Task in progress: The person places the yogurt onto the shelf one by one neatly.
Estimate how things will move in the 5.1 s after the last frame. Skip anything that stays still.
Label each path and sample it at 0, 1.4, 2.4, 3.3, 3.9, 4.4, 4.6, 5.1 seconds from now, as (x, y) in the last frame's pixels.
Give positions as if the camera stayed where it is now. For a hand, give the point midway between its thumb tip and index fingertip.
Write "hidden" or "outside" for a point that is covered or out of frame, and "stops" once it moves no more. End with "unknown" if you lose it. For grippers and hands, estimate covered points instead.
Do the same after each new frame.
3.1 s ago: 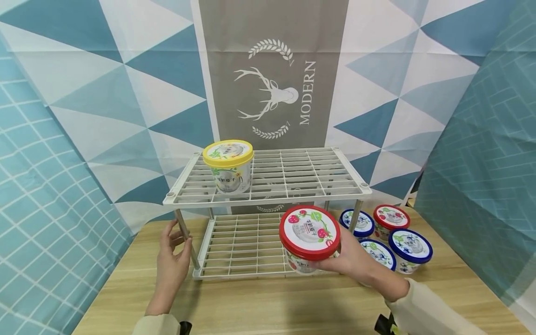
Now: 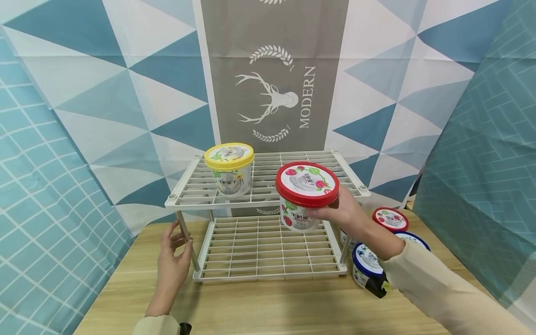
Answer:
red-lidded yogurt tub: (306, 197) (306, 191) (301, 182) (298, 176) (295, 173) (290, 173) stops
right hand: (304, 197) (303, 190) (300, 182) (296, 175) (293, 170) (290, 169) (288, 169) (287, 165)

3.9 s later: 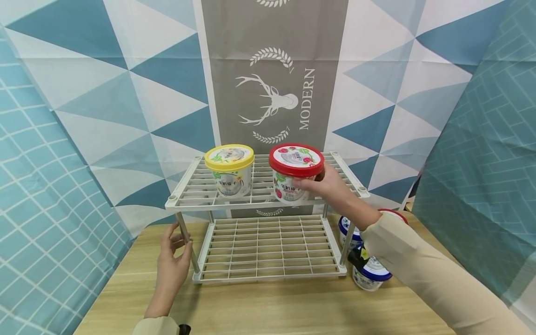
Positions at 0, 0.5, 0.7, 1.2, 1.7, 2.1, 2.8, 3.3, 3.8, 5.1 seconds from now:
red-lidded yogurt tub: (295, 174) (290, 174) (290, 172) (289, 171) (285, 170) (282, 169) stops
right hand: (293, 172) (290, 170) (288, 170) (287, 166) (284, 165) (280, 165) (277, 163) stops

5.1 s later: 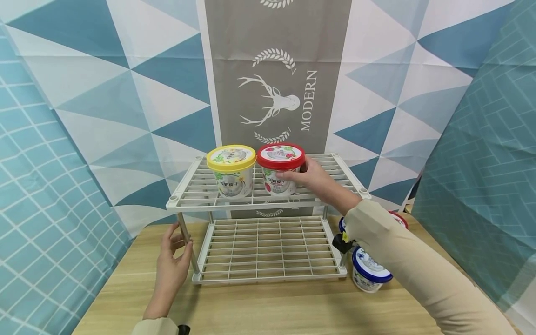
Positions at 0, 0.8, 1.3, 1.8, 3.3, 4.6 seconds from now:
right hand: (277, 165) (298, 165) (313, 168) (331, 167) (374, 188) (384, 244)

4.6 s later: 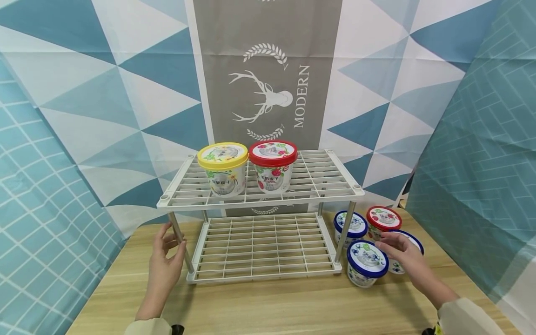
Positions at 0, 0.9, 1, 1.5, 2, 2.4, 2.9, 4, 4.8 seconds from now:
blue-lidded yogurt tub: (366, 263) (366, 263) (366, 263) (366, 262) (366, 262) (366, 262) (366, 262) (372, 258) (378, 254)
right hand: (378, 240) (377, 249) (376, 252) (374, 267) (371, 268) (366, 264) (369, 264) (375, 264) (379, 258)

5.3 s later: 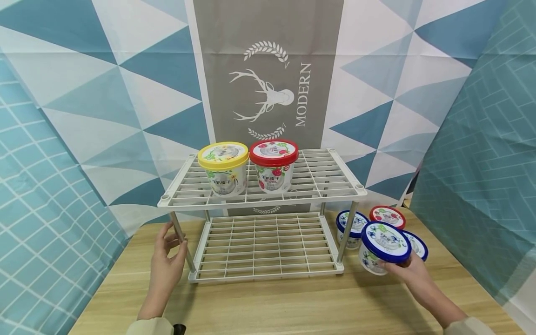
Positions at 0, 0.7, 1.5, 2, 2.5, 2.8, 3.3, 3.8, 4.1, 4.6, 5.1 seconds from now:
blue-lidded yogurt tub: (384, 249) (385, 244) (383, 235) (385, 232) (390, 228) (394, 225) (395, 221) (395, 216) (394, 212) (389, 206) (387, 201)
right hand: (385, 252) (385, 246) (382, 235) (384, 232) (389, 226) (392, 224) (394, 219) (393, 213) (393, 208) (388, 202) (385, 198)

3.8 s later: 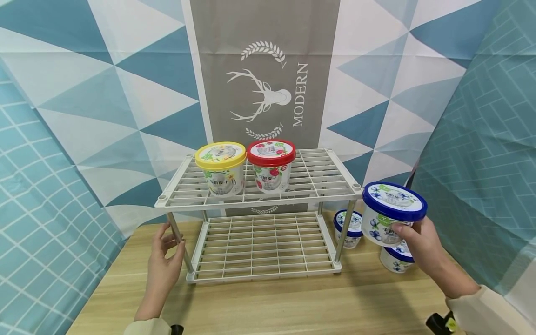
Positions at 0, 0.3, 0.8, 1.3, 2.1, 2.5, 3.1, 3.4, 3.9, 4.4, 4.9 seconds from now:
blue-lidded yogurt tub: (391, 215) (390, 211) (386, 205) (384, 200) (375, 191) (369, 187) (364, 179) (360, 175) (353, 171) (344, 167) (339, 165)
right hand: (390, 212) (389, 207) (384, 201) (382, 197) (373, 185) (367, 182) (361, 173) (357, 170) (350, 166) (342, 164) (337, 163)

